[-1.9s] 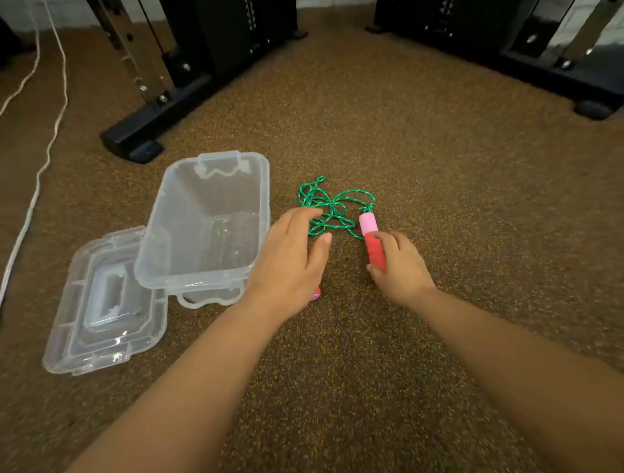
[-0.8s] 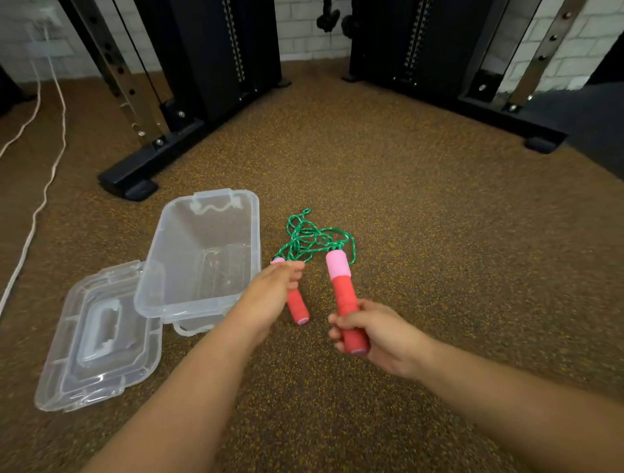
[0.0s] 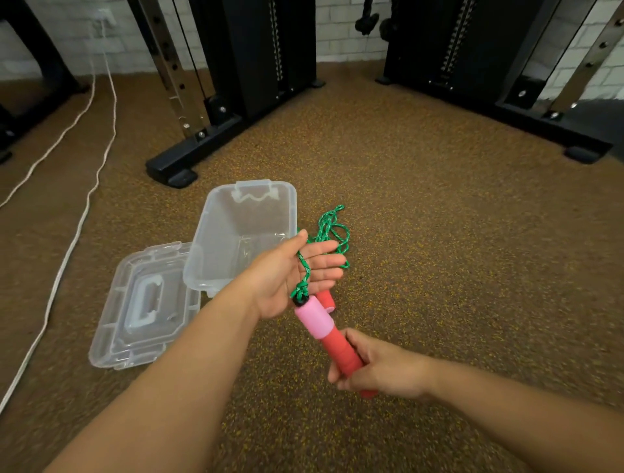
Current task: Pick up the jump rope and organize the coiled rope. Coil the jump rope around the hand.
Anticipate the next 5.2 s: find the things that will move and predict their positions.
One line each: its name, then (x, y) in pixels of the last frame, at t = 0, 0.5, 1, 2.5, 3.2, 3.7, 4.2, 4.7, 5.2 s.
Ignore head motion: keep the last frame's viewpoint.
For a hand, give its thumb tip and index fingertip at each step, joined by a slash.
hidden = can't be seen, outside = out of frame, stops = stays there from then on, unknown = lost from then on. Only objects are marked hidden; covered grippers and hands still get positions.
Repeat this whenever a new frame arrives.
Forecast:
green jump rope with red and pink handles: (312, 288) (306, 287) (288, 291) (278, 298) (258, 290) (272, 296) (253, 290) (261, 303) (256, 294)
left hand: (308, 233)/(341, 248) (320, 247)/(345, 250) (305, 246)/(339, 265) (289, 242)/(310, 280) (249, 213)/(272, 208) (285, 240)/(296, 298) (180, 181)/(164, 210) (239, 191)/(229, 218) (227, 192)/(260, 197)
right hand: (341, 388)/(329, 355) (334, 385)/(322, 336) (295, 282)/(283, 284) (290, 234)/(295, 254) (265, 316)/(265, 336) (291, 228)/(300, 255) (347, 254)/(342, 264) (300, 271)/(293, 238) (270, 277)/(274, 298)

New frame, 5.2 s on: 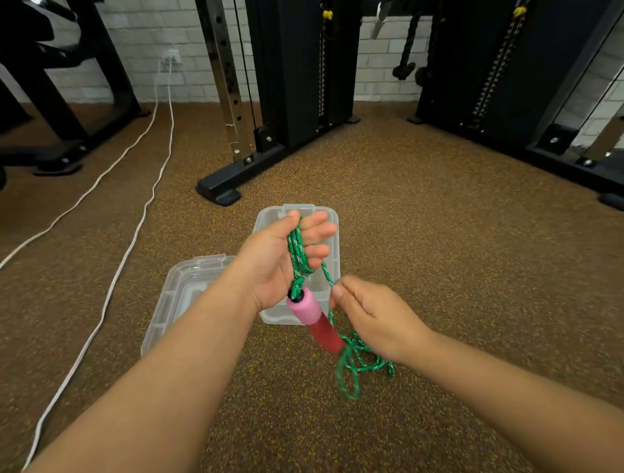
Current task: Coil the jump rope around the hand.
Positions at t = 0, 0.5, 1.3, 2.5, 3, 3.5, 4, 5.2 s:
green jump rope with red and pink handles: (320, 302) (330, 309) (315, 279) (314, 282) (318, 318) (324, 336) (316, 326) (315, 316)
left hand: (302, 213)/(331, 220) (322, 228)/(358, 293) (315, 219)/(332, 225) (312, 222)/(344, 239) (307, 229)/(347, 311) (356, 297)/(368, 333) (316, 254)/(314, 278) (306, 226)/(351, 303)
right hand: (332, 289)/(334, 308) (336, 253)/(344, 273) (331, 298)/(339, 323) (323, 318)/(325, 344) (334, 308)/(335, 329) (345, 274)/(342, 302) (337, 319)/(327, 304) (327, 284)/(334, 310)

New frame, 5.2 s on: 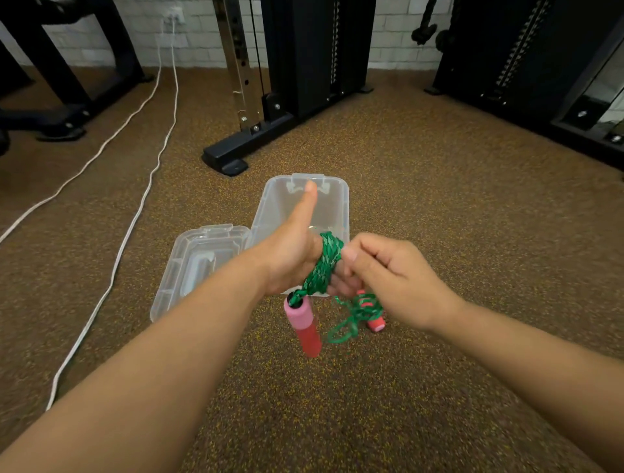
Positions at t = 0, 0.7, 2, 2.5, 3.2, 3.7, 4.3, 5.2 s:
green jump rope with red and pink handles: (326, 281) (318, 257) (329, 269) (329, 271) (320, 257) (321, 266) (323, 271) (305, 262)
left hand: (319, 188)/(362, 272) (323, 182)/(337, 204) (347, 244)/(335, 262) (349, 238)/(338, 258) (331, 215)/(321, 232) (337, 224)/(328, 242) (340, 239)/(333, 255) (319, 203)/(315, 217)
right hand: (340, 248)/(346, 275) (346, 284)/(347, 300) (414, 223)/(406, 253) (342, 284)/(335, 255) (385, 298)/(379, 304) (346, 276)/(334, 260) (337, 287)/(324, 231) (326, 283)/(337, 295)

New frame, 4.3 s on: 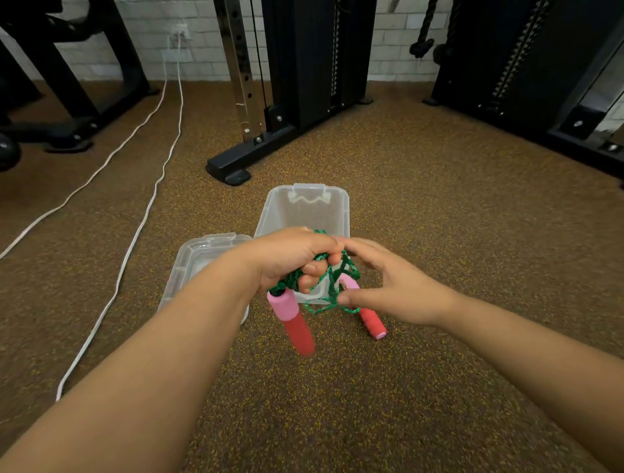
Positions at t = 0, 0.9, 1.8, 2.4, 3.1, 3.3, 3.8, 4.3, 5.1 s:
green jump rope with red and pink handles: (324, 279) (307, 270) (337, 273) (330, 271) (323, 271) (324, 279) (325, 284) (322, 274) (317, 269)
left hand: (340, 248)/(334, 263) (320, 212)/(316, 227) (358, 261)/(358, 280) (347, 261)/(352, 271) (331, 279)/(328, 284) (340, 282)/(331, 283) (340, 287)/(332, 296) (342, 263)/(344, 273) (331, 253)/(328, 268)
right hand: (338, 294)/(325, 240) (327, 291)/(338, 302) (378, 215)/(385, 272) (356, 267)/(356, 244) (413, 251)/(411, 240) (373, 246)/(363, 239) (336, 283)/(336, 276) (361, 272)/(358, 270) (391, 258)/(387, 258)

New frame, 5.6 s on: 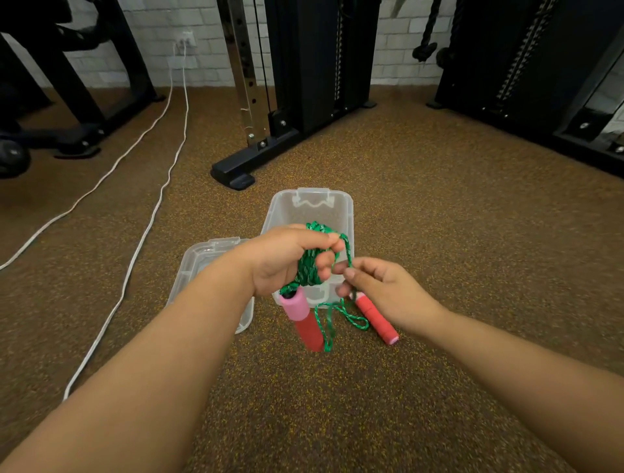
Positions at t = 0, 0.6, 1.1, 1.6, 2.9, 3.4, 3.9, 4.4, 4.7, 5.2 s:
green jump rope with red and pink handles: (316, 278) (314, 255) (334, 282) (319, 262) (320, 248) (330, 277) (324, 264) (304, 246) (324, 271) (316, 272)
left hand: (339, 239)/(343, 251) (304, 193)/(336, 213) (343, 211)/(355, 291) (326, 213)/(328, 234) (321, 194)/(340, 212) (358, 230)/(355, 279) (327, 211)/(349, 217) (319, 217)/(334, 224) (340, 240)/(339, 263) (336, 280)/(325, 289)
right hand: (342, 273)/(330, 271) (325, 309)/(326, 330) (361, 213)/(366, 241) (370, 264)/(371, 250) (321, 300)/(317, 310) (358, 224)/(368, 255) (342, 282)/(335, 302) (325, 291)/(322, 298) (339, 269)/(341, 271) (360, 251)/(350, 247)

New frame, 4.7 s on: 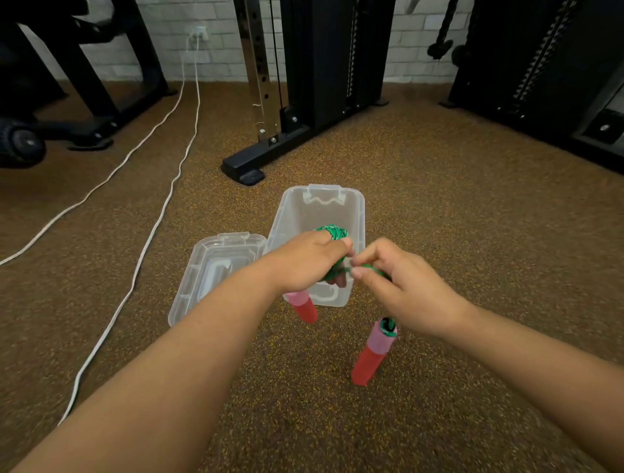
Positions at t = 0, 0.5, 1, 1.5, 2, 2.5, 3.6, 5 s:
green jump rope with red and pink handles: (337, 268) (330, 269) (338, 278) (332, 246) (321, 244) (341, 245) (353, 318) (355, 278)
left hand: (355, 238)/(353, 261) (349, 278)/(338, 287) (370, 238)/(351, 271) (324, 181)/(333, 199) (316, 187)/(323, 186) (355, 234)/(335, 253) (346, 361)/(354, 351) (353, 297)/(351, 279)
right hand: (353, 267)/(355, 269) (375, 249)/(365, 245) (373, 234)/(383, 265) (376, 256)/(379, 282) (338, 314)/(341, 288) (349, 300)/(346, 260) (363, 327)/(341, 298) (358, 299)/(352, 262)

